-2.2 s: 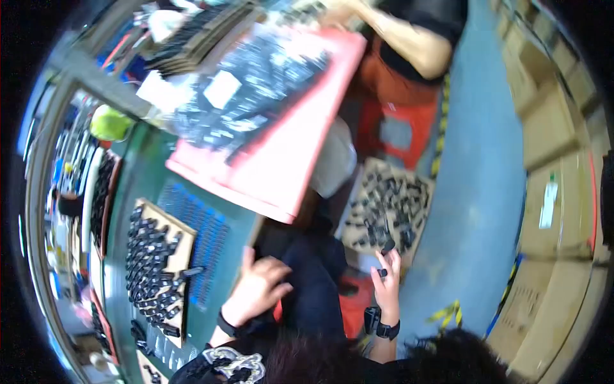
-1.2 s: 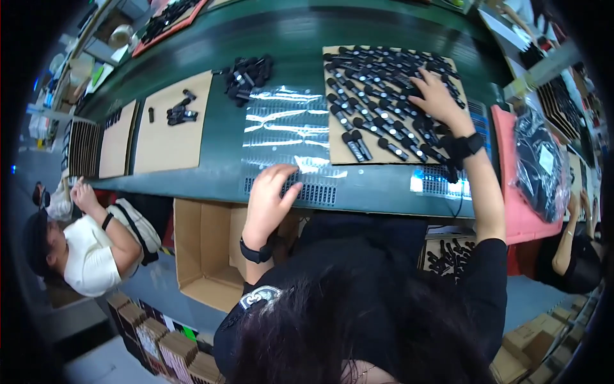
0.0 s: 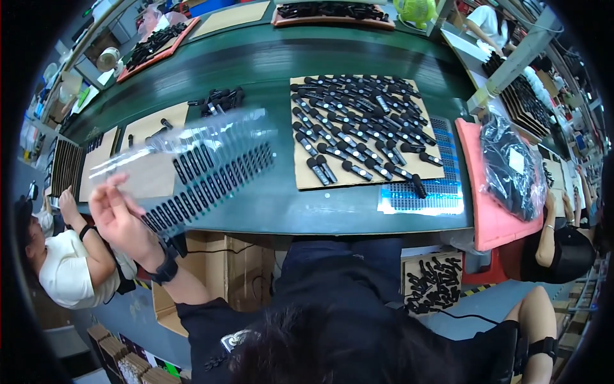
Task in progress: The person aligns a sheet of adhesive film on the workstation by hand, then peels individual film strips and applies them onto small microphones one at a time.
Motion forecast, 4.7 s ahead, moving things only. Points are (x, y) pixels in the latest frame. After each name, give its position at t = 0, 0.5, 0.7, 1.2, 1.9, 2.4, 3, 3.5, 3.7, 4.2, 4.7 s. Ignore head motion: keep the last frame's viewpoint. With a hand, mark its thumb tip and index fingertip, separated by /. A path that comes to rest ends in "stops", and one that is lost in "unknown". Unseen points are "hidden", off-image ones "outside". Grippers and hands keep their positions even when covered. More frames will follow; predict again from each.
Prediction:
cardboard tray of microphones: (365, 132) (365, 132) (365, 132) (365, 136) (357, 132) (365, 159) stops
clear sheet of black film strips: (187, 173) (318, 94) (313, 118) (322, 116) (316, 116) (313, 118) (384, 156) (387, 191) (385, 193) (378, 197) (377, 198)
small black microphone: (418, 185) (418, 185) (418, 185) (418, 185) (418, 185) (433, 189) (442, 169) (440, 164) stops
left hand: (110, 186)/(112, 179) (258, 122)/(263, 128) (269, 135)/(271, 140) (280, 138)/(282, 143) (269, 138)/(270, 141) (271, 125)/(274, 131) (333, 130)/(332, 135) (362, 195)/(376, 165) (358, 193)/(370, 163) (377, 232)/(387, 214) (381, 237)/(389, 219)
right hand: outside (457, 261)/(447, 251) (457, 165)/(451, 159) (446, 151)/(438, 151) (424, 152)/(415, 147) (434, 188)/(434, 173) (447, 176)/(445, 169) (442, 171)/(443, 152) (449, 180)/(454, 156) (391, 244)/(392, 207) (390, 245)/(392, 207)

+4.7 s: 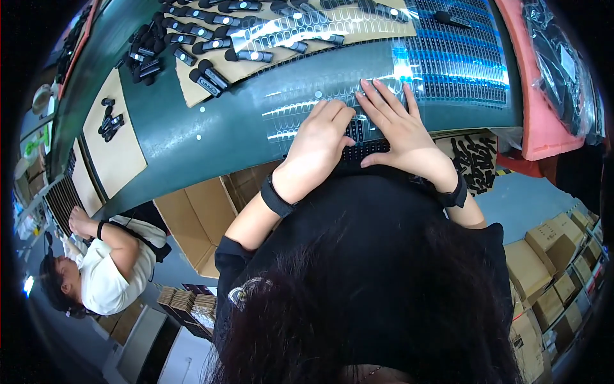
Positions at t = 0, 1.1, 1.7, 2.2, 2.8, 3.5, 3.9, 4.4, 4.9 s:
small black microphone: (451, 19) (451, 19) (451, 19) (451, 19) (451, 19) (451, 19) (451, 19) (452, 22) outside
bunch of black film strips: hidden hidden hidden hidden (368, 145) (350, 96) (364, 51) (397, 19) outside
left hand: (348, 142)/(356, 115) (342, 141)/(348, 123) (348, 144)/(352, 130) (354, 142)/(358, 136) (354, 158)/(357, 154) (327, 101)/(333, 84) (344, 53)/(343, 32) (376, 14)/(376, 2) outside
right hand: (368, 151)/(359, 94) (364, 151)/(353, 106) (357, 143)/(349, 104) (358, 142)/(350, 102) (366, 143)/(348, 94) (365, 147)/(353, 95) (389, 139)/(375, 91) (459, 31)/(457, 15) unknown

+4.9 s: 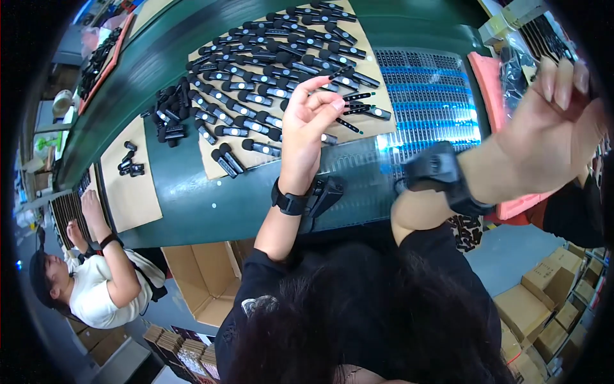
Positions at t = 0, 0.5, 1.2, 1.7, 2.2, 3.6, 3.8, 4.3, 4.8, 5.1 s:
small black microphone: (405, 75) (298, 1) (277, 45) (290, 50) (296, 49) hidden (223, 23) (150, 58) stops
small black microphone: hidden hidden hidden hidden hidden hidden hidden (302, 53) (289, 29) (288, 27)
bunch of black film strips: (355, 105) (251, 75) (294, 78) (300, 80) (312, 81) (226, 20) (224, 31) (240, 52) (263, 57) (265, 51)
left hand: (342, 104)/(330, 79) (234, 84)/(181, 48) (260, 69)/(216, 17) (271, 69)/(224, 13) (284, 64)/(238, 10) (226, 9)/(229, 8) (220, 18)/(216, 19) (226, 41)/(204, 15) (240, 56)/(207, 34) (231, 46)/(200, 26)
right hand: (583, 97)/(573, 76) (327, 12)/outside (301, 69)/(291, 32) (322, 87)/(309, 44) (329, 87)/(314, 47) (338, 73)/(336, 61) (328, 74)/(328, 64) (302, 63)/(301, 48) (296, 41)/(293, 29) (295, 32)/(285, 13)

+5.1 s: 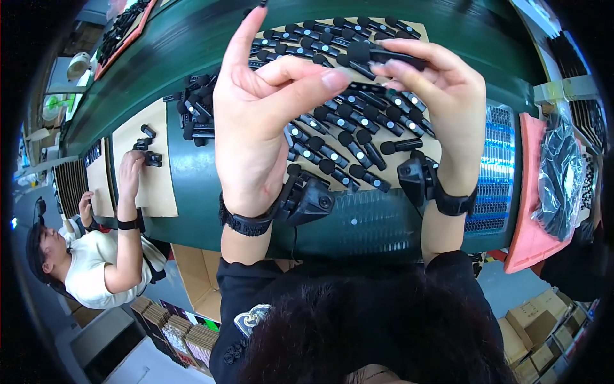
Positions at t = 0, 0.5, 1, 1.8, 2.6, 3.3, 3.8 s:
small black microphone: (386, 57) (389, 80) (405, 87) (407, 83) (363, 80) (266, 6) hidden
bunch of black film strips: (365, 88) (382, 108) (389, 118) hidden hidden (259, 21) (285, 22)
left hand: (330, 74)/(273, 18) (359, 79)/(302, 13) (372, 89)/(316, 16) (385, 88)/(336, 17) (375, 63)/(336, 6) (261, 2)/outside (265, 22)/(263, 26)
right hand: (393, 66)/(385, 38) (395, 100)/(394, 61) (405, 107)/(406, 69) (415, 101)/(416, 65) (398, 88)/(382, 65) (368, 99)/(372, 86) (374, 84)/(377, 82)

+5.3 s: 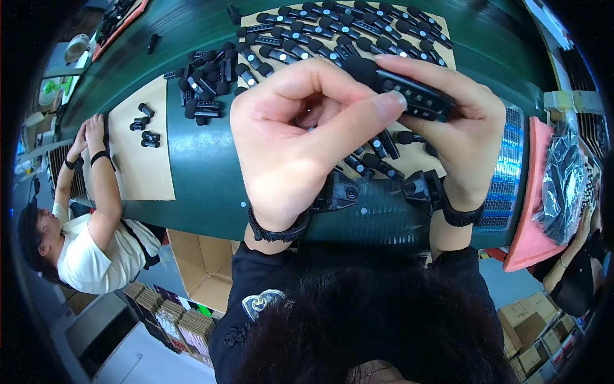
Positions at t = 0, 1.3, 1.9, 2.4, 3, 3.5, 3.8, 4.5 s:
small black microphone: (401, 90) (397, 88) (373, 72) outside outside (228, 0) stops
small black microphone: hidden hidden hidden (363, 80) (364, 61) (383, 62) (346, 41) (388, 37)
bunch of black film strips: (414, 104) hidden hidden (243, 23) hidden hidden hidden (387, 98)
left hand: (375, 105)/(368, 109) (371, 89)/(365, 85) (368, 66)/(359, 59) outside outside (383, 78)/(379, 70) (370, 48)/(363, 46) (337, 99)/(308, 18)
right hand: (391, 113)/(387, 58) (397, 100)/(386, 64) (396, 76)/(381, 51) (367, 85)/(374, 64) (367, 68)/(377, 59) (393, 51)/(376, 36) (375, 63)/(366, 30) (426, 54)/(423, 23)

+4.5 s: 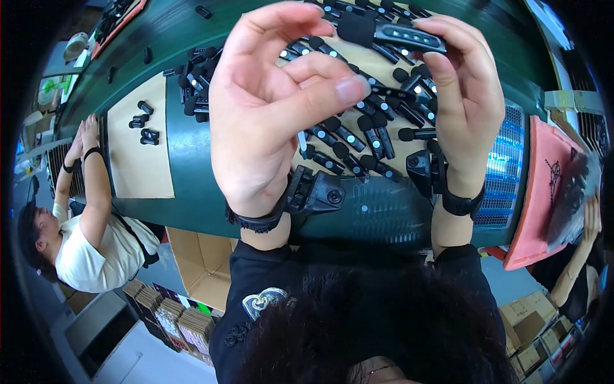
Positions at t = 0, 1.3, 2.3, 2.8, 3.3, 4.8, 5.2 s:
small black microphone: (391, 34) (363, 66) (363, 71) (380, 67) (372, 65) hidden outside
small black microphone: hidden hidden hidden hidden hidden (428, 49) (426, 64)
bunch of black film strips: (391, 93) (380, 71) hidden hidden hidden hidden hidden
left hand: (341, 93)/(313, 13) (337, 84)/(318, 28) (350, 67)/(338, 25) (361, 73)/(363, 45) (377, 70)/(378, 54) outside (290, 55)/(249, 19)
right hand: (430, 50)/(427, 19) (417, 82)/(409, 46) (415, 87)/(403, 58) (423, 81)/(418, 47) (410, 74)/(403, 53) (418, 61)/(411, 46) (437, 70)/(426, 45)

